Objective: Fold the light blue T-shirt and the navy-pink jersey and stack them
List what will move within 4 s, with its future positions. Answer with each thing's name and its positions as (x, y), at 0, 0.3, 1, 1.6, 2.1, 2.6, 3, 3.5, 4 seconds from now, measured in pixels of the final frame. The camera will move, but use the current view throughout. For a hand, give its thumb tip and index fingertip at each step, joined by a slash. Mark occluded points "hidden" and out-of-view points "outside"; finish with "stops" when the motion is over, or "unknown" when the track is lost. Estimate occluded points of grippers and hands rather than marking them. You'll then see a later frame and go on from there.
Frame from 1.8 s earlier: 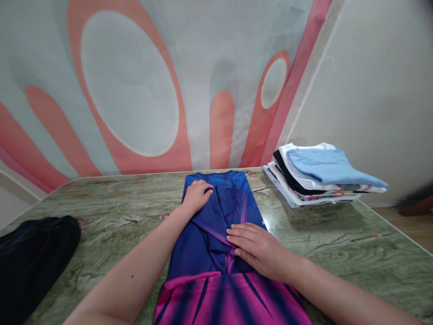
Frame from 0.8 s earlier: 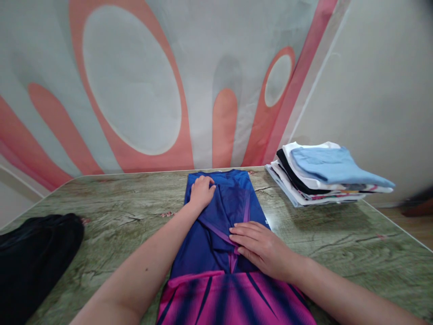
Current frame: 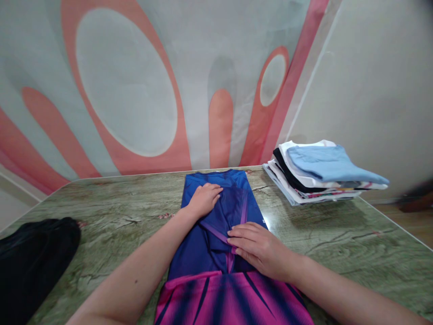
left hand: (219, 195)/(225, 190) (200, 183)/(204, 182) (215, 190)/(213, 189) (219, 204)/(219, 204) (227, 202)/(228, 195) (227, 203)/(230, 191) (226, 200)/(231, 191) (233, 214)/(237, 199) (234, 213)/(239, 200)
right hand: (239, 253)/(228, 244) (240, 251)/(229, 244) (239, 252)/(227, 245) (241, 251)/(231, 248) (240, 252)/(231, 248) (241, 250)/(231, 248) (243, 247)/(232, 243) (243, 232)/(235, 224) (243, 230)/(237, 212)

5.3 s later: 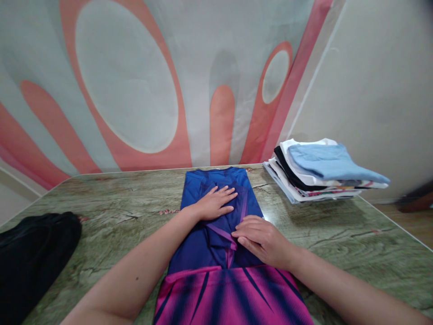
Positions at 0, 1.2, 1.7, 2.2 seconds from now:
right hand: (243, 241)/(233, 238) (248, 241)/(250, 250) (246, 245)/(248, 254) (245, 256)/(243, 261)

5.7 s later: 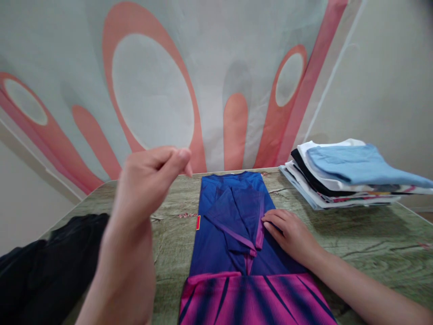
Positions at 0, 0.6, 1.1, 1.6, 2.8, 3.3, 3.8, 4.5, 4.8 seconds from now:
left hand: (179, 154)/(187, 157) (204, 177)/(204, 174) (205, 178)/(203, 179) (200, 188)/(198, 189) (204, 225)/(207, 218) (203, 235)/(206, 218) (240, 243)/(242, 220) (223, 236)/(219, 211) (230, 242)/(235, 221)
right hand: (267, 225)/(262, 223) (264, 235)/(255, 227) (254, 270)/(240, 260) (255, 270)/(242, 261) (257, 273)/(242, 263) (257, 276)/(242, 265) (266, 233)/(256, 220) (265, 234)/(255, 223) (265, 236)/(254, 228)

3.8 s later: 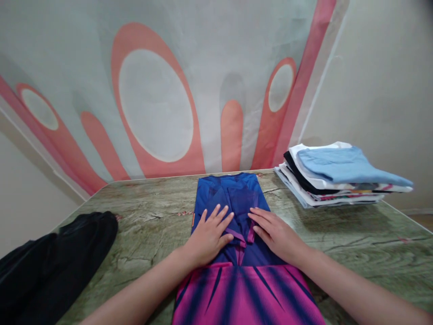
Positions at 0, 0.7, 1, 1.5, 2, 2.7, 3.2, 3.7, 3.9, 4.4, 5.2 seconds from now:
left hand: (233, 237)/(236, 216) (218, 231)/(215, 208) (224, 236)/(229, 217) (226, 180)/(230, 182) (234, 187)/(232, 186) (230, 185)/(228, 187) (231, 186)/(228, 189) (232, 186)/(228, 187) (238, 185)/(234, 186) (241, 217)/(239, 207) (237, 223)/(239, 210)
right hand: (257, 227)/(248, 215) (257, 229)/(247, 219) (256, 230)/(246, 223) (256, 230)/(246, 225) (256, 228)/(247, 227) (255, 232)/(245, 233) (251, 239)/(248, 236) (253, 236)/(245, 233) (252, 238)/(243, 231) (251, 239)/(242, 234) (251, 239)/(244, 240)

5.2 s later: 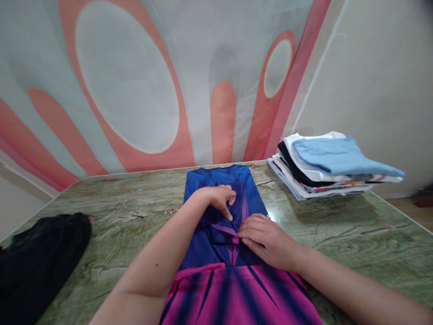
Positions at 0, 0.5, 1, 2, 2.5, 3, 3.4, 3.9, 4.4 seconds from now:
left hand: (229, 222)/(231, 206) (240, 206)/(244, 192) (241, 218)/(247, 190) (202, 173)/(204, 172) (205, 178)/(206, 177) (213, 181)/(208, 183) (214, 182)/(212, 183) (213, 181)/(212, 178) (216, 175)/(216, 176)
right hand: (245, 240)/(237, 241) (247, 237)/(240, 239) (246, 237)/(239, 239) (247, 237)/(240, 239) (246, 238)/(239, 239) (246, 241)/(232, 236) (243, 248)/(231, 240) (244, 251)/(230, 239) (247, 242)/(236, 239)

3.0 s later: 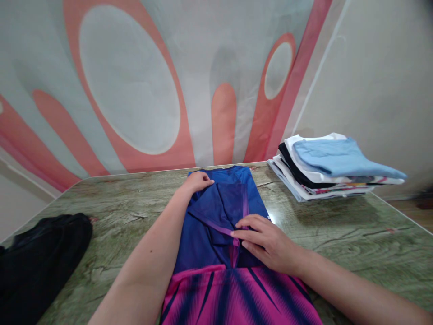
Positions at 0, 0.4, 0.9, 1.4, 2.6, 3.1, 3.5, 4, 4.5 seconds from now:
navy-pink jersey: (228, 246) (228, 246) (228, 246) (228, 246) (228, 246) (231, 256) (229, 232) (228, 207) (227, 209)
left hand: (213, 182)/(208, 184) (215, 183)/(212, 184) (213, 182)/(213, 179) (216, 177)/(216, 177) unknown
right hand: (246, 242)/(232, 237) (243, 250)/(231, 241) (244, 252)/(230, 240) (248, 244)/(237, 240) outside outside unknown

